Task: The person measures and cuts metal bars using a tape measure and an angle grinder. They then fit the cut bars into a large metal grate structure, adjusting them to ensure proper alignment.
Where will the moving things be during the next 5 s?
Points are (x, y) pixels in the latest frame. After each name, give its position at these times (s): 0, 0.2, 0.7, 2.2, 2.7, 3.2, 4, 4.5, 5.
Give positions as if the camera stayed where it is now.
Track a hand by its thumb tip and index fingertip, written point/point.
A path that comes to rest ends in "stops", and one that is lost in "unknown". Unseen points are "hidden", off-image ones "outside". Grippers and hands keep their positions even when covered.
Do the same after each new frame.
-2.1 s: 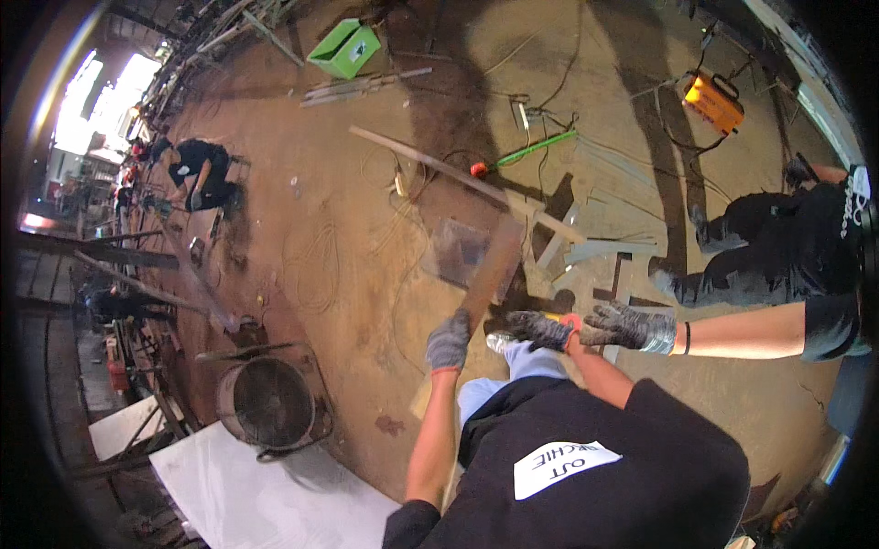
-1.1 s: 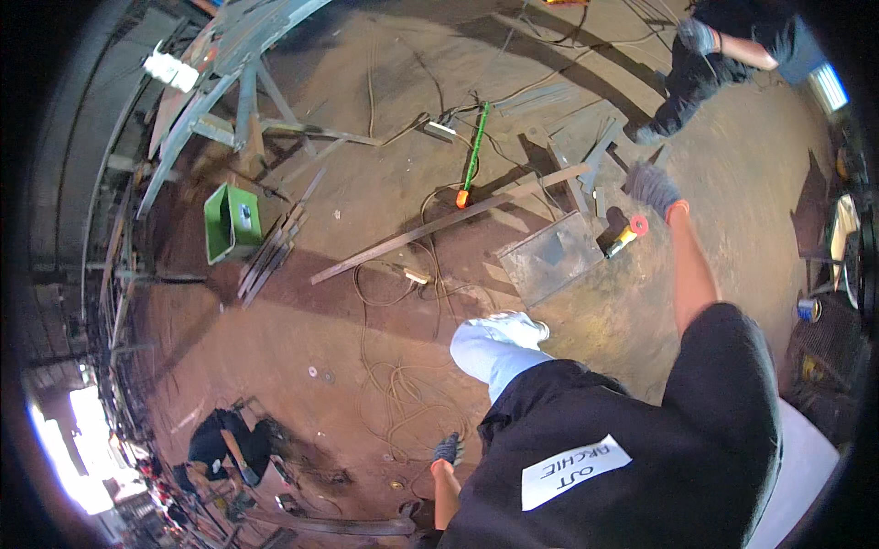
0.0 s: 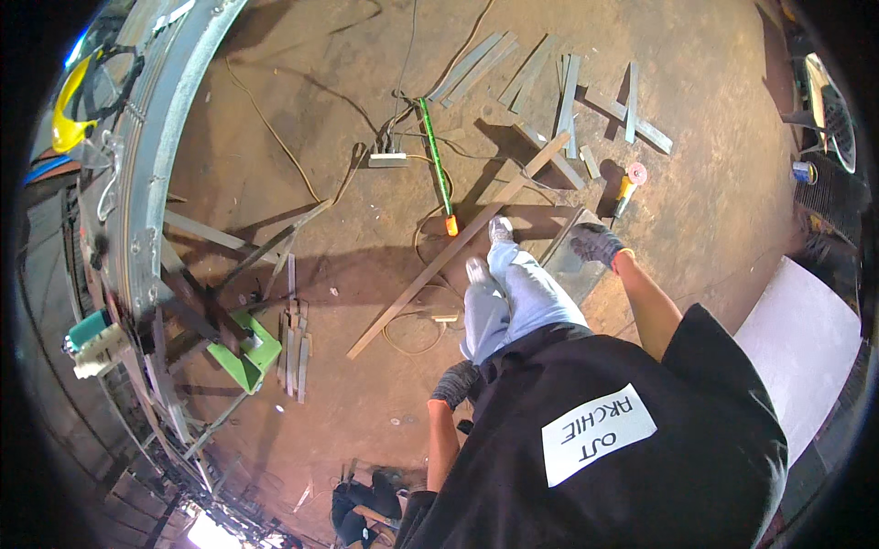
orange tape measure with green blade: (452, 225) (452, 225) (452, 225) (468, 184) (484, 180) (510, 163) (528, 173) (526, 172) (514, 179)
long rusty angle bar: (460, 242) (460, 242) (460, 242) (460, 242) (460, 242) (460, 242) (480, 207) (496, 196) (506, 176)
left hand: (474, 372)/(473, 370) (459, 359)/(460, 358) (489, 333)/(498, 330) (474, 188)/(466, 179) (489, 184)/(482, 175) (510, 168)/(506, 162) (519, 169)/(515, 163) (488, 203)/(486, 202) (502, 189)/(496, 174)
right hand: (579, 235)/(572, 238) (597, 275)/(595, 276) (580, 215)/(580, 222) (554, 142)/(560, 133) (517, 178)/(517, 176) (518, 181)/(516, 176) (542, 183)/(545, 178) (538, 179)/(543, 176) (510, 172)/(519, 179)

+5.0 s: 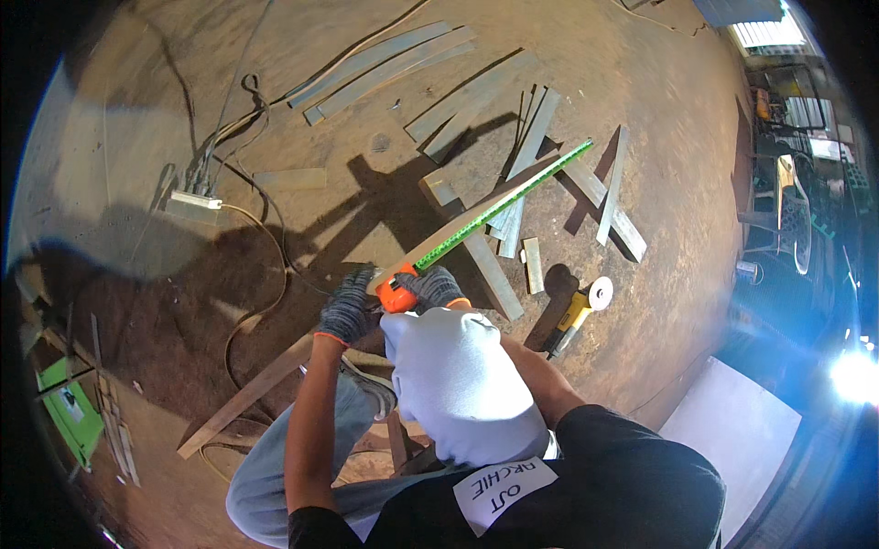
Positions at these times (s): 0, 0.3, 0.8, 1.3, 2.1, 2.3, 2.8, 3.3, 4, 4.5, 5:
orange tape measure with green blade: (397, 292) (393, 291) (374, 287) (384, 255) (383, 272) (372, 282) (375, 289) (375, 289) (379, 295) (392, 259) (423, 244)
long rusty angle bar: (383, 280) (421, 262) (432, 249) (442, 230) (442, 230) (442, 230) (442, 230) (442, 230) (442, 230) (442, 230) (441, 223)
left hand: (371, 307)/(365, 274) (393, 303)/(384, 271) (384, 295)/(374, 272) (394, 265)/(385, 244) (387, 286)/(378, 262) (373, 293)/(364, 273) (371, 305)/(362, 282) (374, 313)/(361, 283) (379, 310)/(368, 285) (394, 277)/(379, 247) (426, 262)/(417, 236)
right hand: (392, 278)/(407, 291) (394, 290)/(398, 275) (420, 258)/(419, 253) (453, 283)/(449, 272) (527, 177)/(543, 164) (552, 161)/(567, 152) (577, 142)/(584, 131) (581, 137)/(587, 130) (579, 138)/(586, 131) (514, 215)/(507, 204) (384, 315)/(381, 312)

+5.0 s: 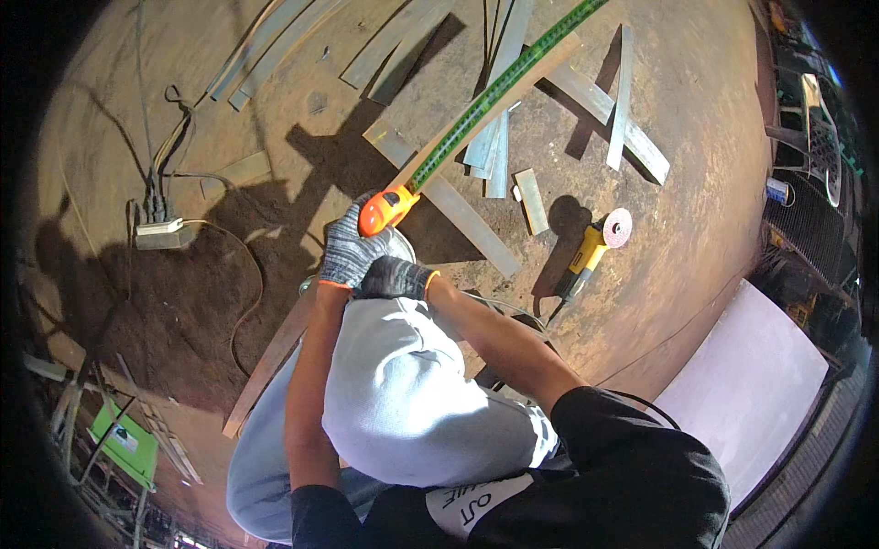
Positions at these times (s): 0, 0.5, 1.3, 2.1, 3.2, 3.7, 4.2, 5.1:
orange tape measure with green blade: (386, 210) (353, 261) (350, 268) (364, 266) (360, 248) (333, 277) (332, 281) (374, 253)
left hand: (392, 230)/(378, 201) (367, 271)/(348, 244) (355, 285)/(336, 260) (365, 287)/(341, 258) (373, 241)/(358, 214) (388, 219)/(401, 197) (384, 218)/(400, 197) (384, 221)/(373, 202)
right hand: (366, 289)/(364, 285) (515, 161)/(505, 157) (581, 47)/(585, 38) (601, 57)/(594, 38) (535, 167)/(531, 156) (589, 60)/(601, 49) (586, 63)/(585, 45) (598, 61)/(592, 36)

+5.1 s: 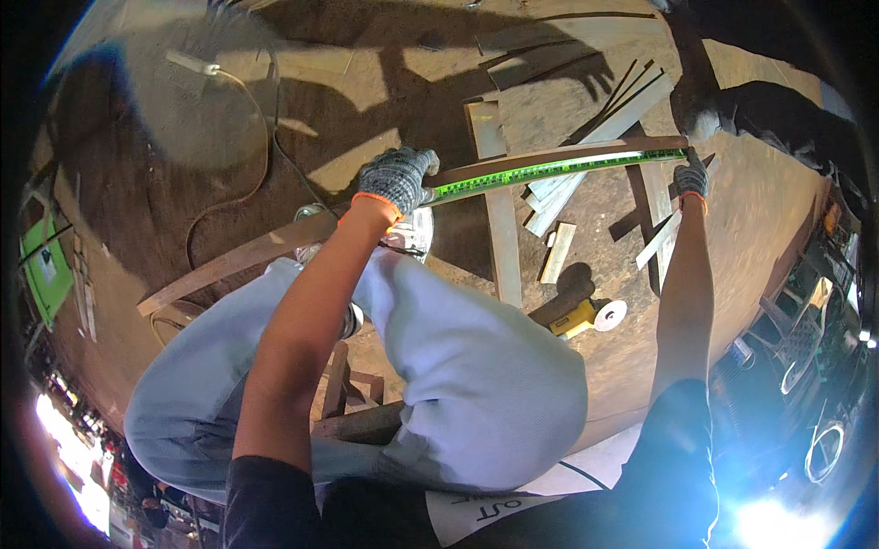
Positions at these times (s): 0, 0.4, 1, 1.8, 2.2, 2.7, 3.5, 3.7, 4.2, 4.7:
orange tape measure with green blade: (391, 215) (352, 222) (350, 220) (346, 223) (352, 220) (355, 220) (350, 218) (347, 218) stops
small metal marking piece: hidden hidden hidden (566, 229) (570, 226) (486, 159) (455, 163) (447, 165) stops
left hand: (429, 194)/(428, 169) (449, 193)/(439, 159) (450, 191)/(435, 163) (451, 194)/(436, 167) (454, 190)/(441, 162) (451, 186)/(439, 160) stops
right hand: (681, 168)/(690, 145) (680, 165)/(686, 148) (682, 161)/(689, 142) (549, 238)/(557, 232) (559, 232)/(566, 226) (492, 169)/(491, 162) (466, 164)/(459, 152) stops

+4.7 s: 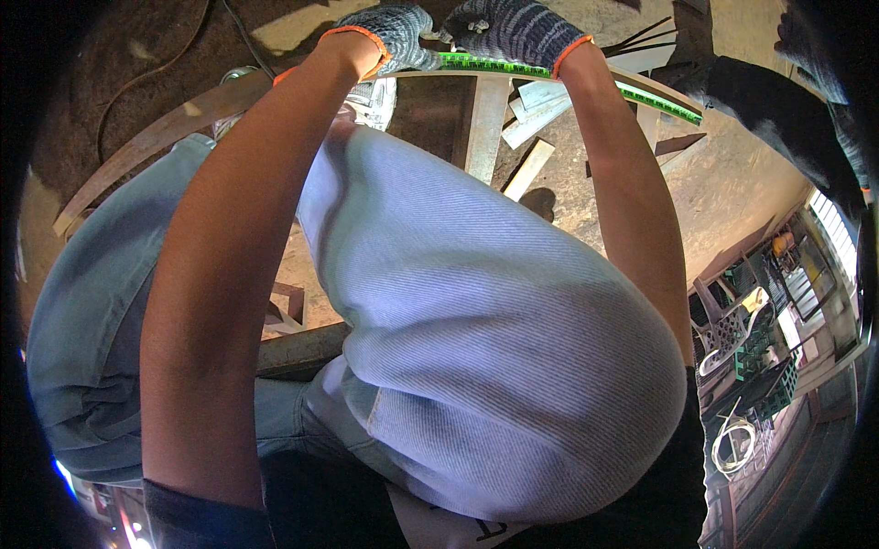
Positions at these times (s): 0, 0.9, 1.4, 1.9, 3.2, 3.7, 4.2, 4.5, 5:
orange tape measure with green blade: (284, 77) (463, 60) (457, 60) (458, 60) (459, 58) (460, 58) (448, 61) stops
left hand: (429, 62)/(424, 35) (427, 63)/(427, 34) (420, 62)/(419, 34) (421, 61)/(421, 33) (424, 58)/(417, 34) (424, 63)/(403, 39) stops

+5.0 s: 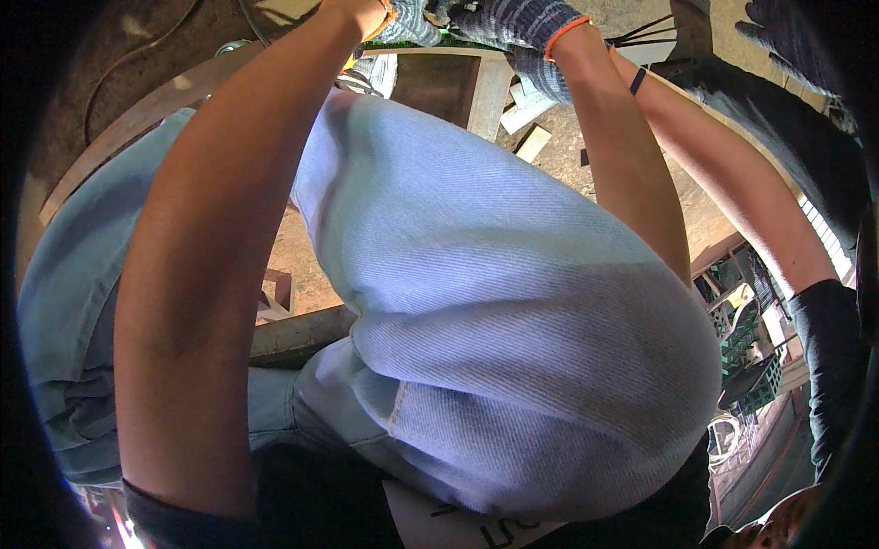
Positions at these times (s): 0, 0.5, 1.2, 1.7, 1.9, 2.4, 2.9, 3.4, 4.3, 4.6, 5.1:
orange tape measure with green blade: (453, 41) (451, 39) (453, 40) (451, 40) (453, 42) (455, 42) (455, 41) (456, 40) (454, 41) (462, 39) (332, 47)
left hand: (430, 40)/(407, 13) (428, 40)/(407, 15) (431, 39)/(404, 15) (431, 40)/(414, 12) (430, 38)/(402, 10) (426, 43)/(405, 17) (429, 40)/(405, 10) (427, 40)/(409, 13) (436, 38)/(410, 13) (428, 43)/(425, 8) (319, 67)/(328, 22)
right hand: (459, 18)/(456, 5) (458, 9)/(457, 1) (456, 17)/(458, 10) (454, 7)/(459, 0) (455, 20)/(464, 11) (453, 21)/(459, 15) (454, 16)/(460, 12) (454, 15)/(460, 8) (460, 27)/(458, 17) (464, 3)/outside (525, 178)/(528, 171)

